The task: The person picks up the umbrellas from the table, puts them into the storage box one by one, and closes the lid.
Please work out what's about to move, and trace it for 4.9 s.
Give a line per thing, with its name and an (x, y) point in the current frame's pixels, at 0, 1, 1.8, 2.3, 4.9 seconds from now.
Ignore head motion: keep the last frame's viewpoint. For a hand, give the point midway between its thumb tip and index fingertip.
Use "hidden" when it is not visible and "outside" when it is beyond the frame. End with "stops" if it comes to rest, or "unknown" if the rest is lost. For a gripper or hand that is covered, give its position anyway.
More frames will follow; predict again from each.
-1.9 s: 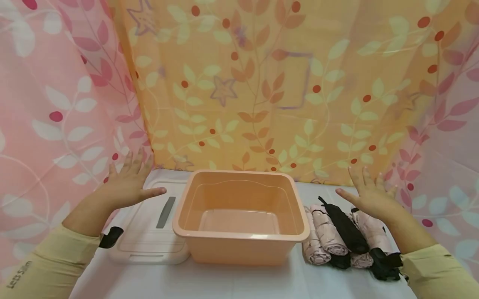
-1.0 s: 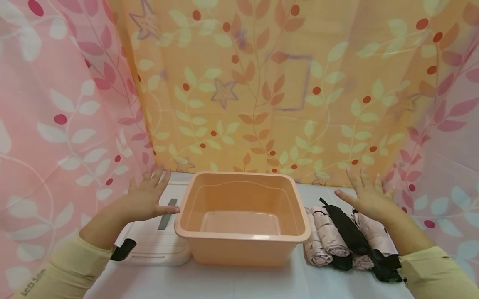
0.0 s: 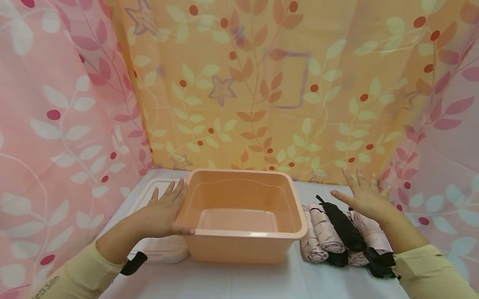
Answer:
right hand: (340, 180) (347, 180) (374, 190) (384, 208) unknown

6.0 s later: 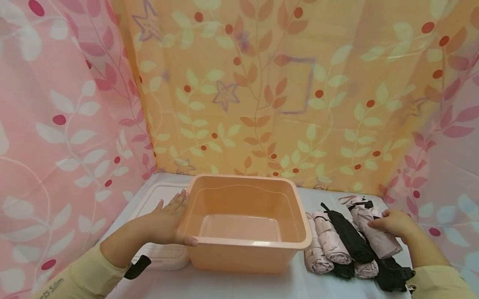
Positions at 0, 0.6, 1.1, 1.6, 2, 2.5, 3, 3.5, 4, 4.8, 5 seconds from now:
pale pink folded umbrella: (373, 229) (365, 197) (327, 174) (280, 175) (247, 184) (229, 199) (221, 212) (217, 214) (213, 226) stops
right hand: (377, 224) (367, 193) (328, 169) (280, 169) (246, 179) (227, 194) (216, 208) (209, 203) (215, 200) (216, 191) (218, 188)

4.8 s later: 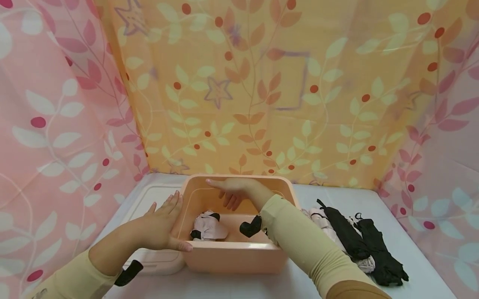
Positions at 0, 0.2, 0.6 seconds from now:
right hand: (211, 192) (212, 189) (215, 182)

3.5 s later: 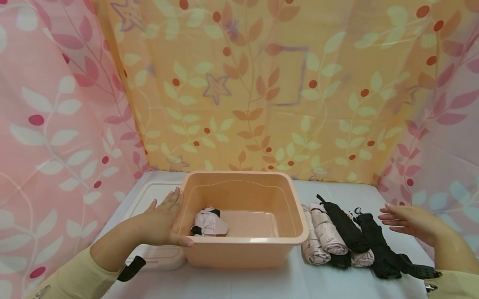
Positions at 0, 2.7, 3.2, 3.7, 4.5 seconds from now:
black folded umbrella with crumpled fabric: (378, 246) hidden hidden (357, 176) hidden

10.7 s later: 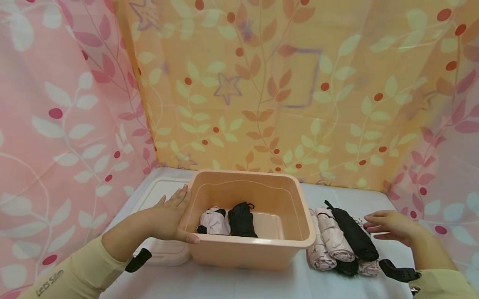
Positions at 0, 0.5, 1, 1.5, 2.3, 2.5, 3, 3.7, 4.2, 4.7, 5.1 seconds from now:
flat black folded umbrella with loop strap: (355, 234) (355, 234) (355, 234) (352, 236) (349, 238) (352, 240) (357, 232) (363, 211) (341, 184) (283, 180) (250, 187)
right hand: (366, 221) (364, 227) (360, 230) (357, 233) (350, 231) (352, 231) (359, 228) (364, 207) (340, 178) (282, 175) (247, 182)

